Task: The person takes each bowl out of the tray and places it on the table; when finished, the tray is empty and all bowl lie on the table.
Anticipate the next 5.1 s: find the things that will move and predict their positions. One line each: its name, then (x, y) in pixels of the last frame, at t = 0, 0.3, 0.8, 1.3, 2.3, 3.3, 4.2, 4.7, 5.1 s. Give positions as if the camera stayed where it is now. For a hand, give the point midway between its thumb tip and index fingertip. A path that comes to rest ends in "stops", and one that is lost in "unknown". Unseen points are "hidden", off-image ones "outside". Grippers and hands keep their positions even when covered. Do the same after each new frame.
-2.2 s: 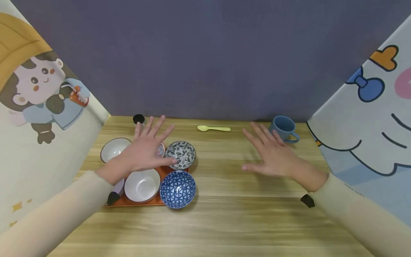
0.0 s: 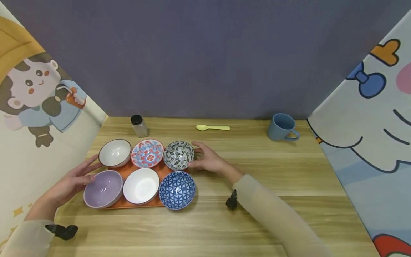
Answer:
black and white leaf-patterned bowl: (179, 156) (179, 155) (179, 156) (179, 155) (182, 150) (213, 144) (279, 155) (305, 159) (309, 163)
left hand: (95, 167) (95, 169) (93, 167) (95, 166) (98, 170) (100, 170) (102, 170) (102, 165) (107, 163)
right hand: (191, 154) (189, 156) (190, 155) (191, 153) (196, 147) (230, 143) (297, 158) (325, 164) (330, 168)

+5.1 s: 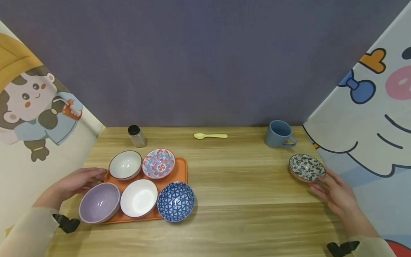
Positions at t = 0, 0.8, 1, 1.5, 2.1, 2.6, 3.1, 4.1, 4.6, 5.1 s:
right hand: (327, 173) (328, 176) (327, 176) (327, 174) (328, 162) (261, 138) (203, 146) (181, 159) (176, 164) (175, 163)

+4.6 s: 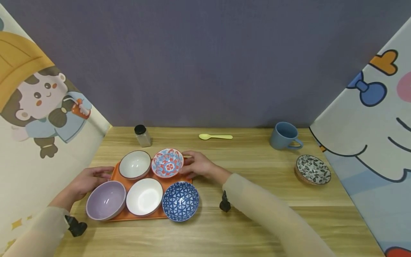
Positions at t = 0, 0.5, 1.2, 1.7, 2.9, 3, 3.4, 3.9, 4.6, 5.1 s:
red and light blue floral bowl: (168, 163) (168, 163) (168, 165) (167, 165) (181, 156) (186, 154) (218, 149) (254, 151) (269, 163) (269, 166)
right hand: (180, 164) (180, 163) (181, 160) (179, 160) (196, 150) (202, 149) (235, 146) (272, 152) (287, 166) (287, 169)

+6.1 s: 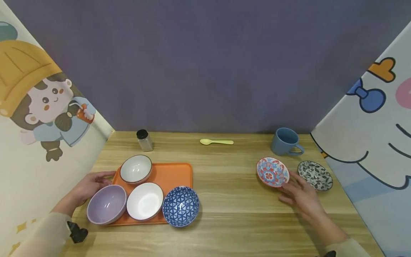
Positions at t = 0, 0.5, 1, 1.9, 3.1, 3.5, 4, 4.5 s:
right hand: (291, 178) (298, 178) (268, 159) (175, 161) (146, 165) stops

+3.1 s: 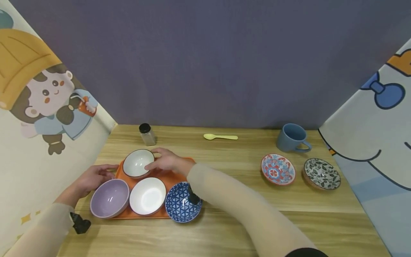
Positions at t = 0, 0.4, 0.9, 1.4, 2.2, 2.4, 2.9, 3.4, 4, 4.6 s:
off-white bowl with brown rim: (139, 163) (138, 163) (138, 163) (138, 164) (148, 153) (154, 148) (178, 140) (210, 143) (229, 156) (233, 166)
right hand: (148, 160) (149, 161) (149, 160) (149, 159) (161, 147) (167, 144) (193, 138) (224, 143) (243, 157) (248, 167)

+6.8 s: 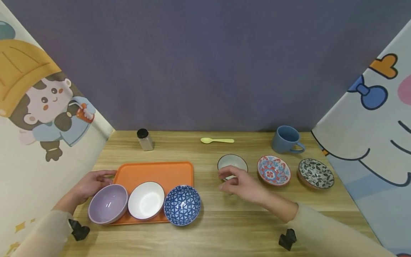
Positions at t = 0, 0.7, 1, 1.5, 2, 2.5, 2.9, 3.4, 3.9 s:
dark blue geometric-patterned bowl: (182, 205) (182, 205) (182, 205) (183, 205) (182, 208) (182, 208) (181, 207) (197, 198) (239, 186)
right hand: (220, 181) (196, 194) (194, 197) (193, 202) (192, 202) (193, 200) (194, 198) (212, 189) (257, 180)

